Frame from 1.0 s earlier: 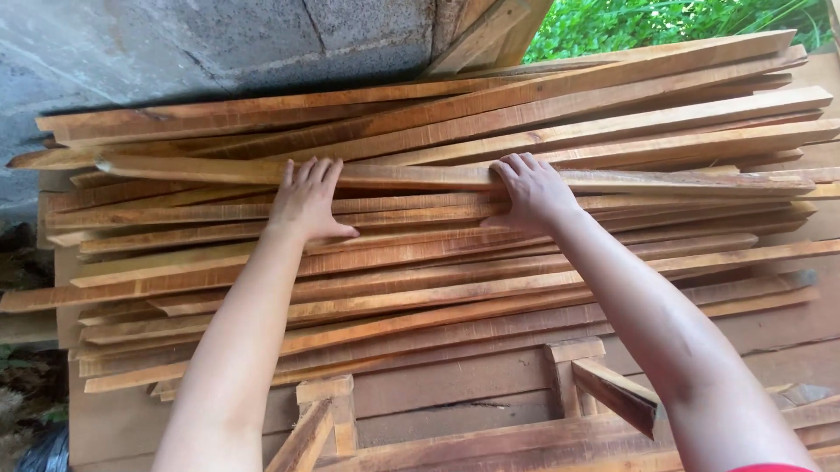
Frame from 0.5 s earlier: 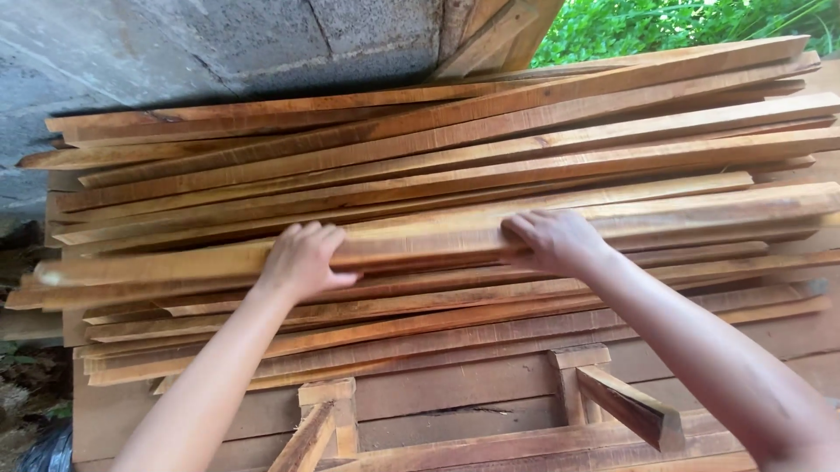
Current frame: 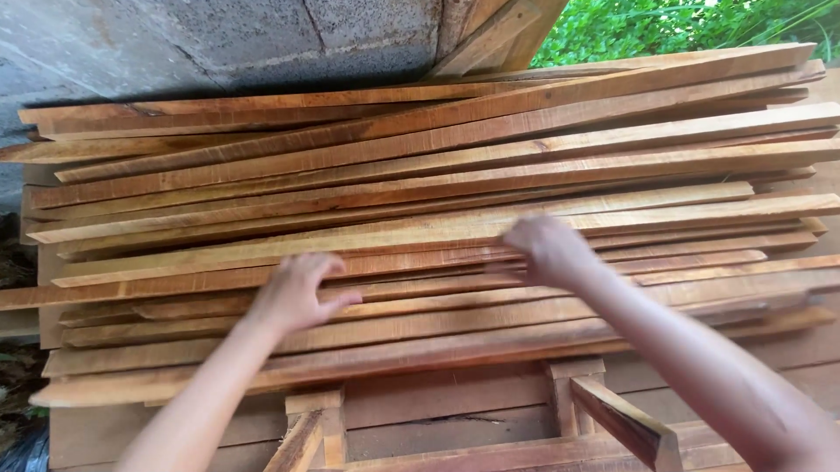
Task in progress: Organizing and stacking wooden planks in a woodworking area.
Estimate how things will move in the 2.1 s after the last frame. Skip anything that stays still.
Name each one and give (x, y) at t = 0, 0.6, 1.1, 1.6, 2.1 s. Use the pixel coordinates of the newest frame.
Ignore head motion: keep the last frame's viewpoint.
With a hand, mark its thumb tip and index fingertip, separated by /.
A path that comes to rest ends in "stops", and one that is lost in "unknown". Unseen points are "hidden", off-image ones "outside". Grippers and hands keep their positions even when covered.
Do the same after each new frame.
bunch of long orange-brown planks: (415, 97) (410, 69) (415, 82) (425, 78) (427, 80)
left hand: (360, 300)/(345, 269) (348, 130)/(312, 70) (341, 129)/(322, 76) (358, 127)/(328, 88) (351, 128)/(334, 80)
right hand: (487, 270)/(491, 248) (482, 112)/(507, 55) (491, 118)/(515, 79) (492, 121)/(521, 88) (505, 116)/(517, 71)

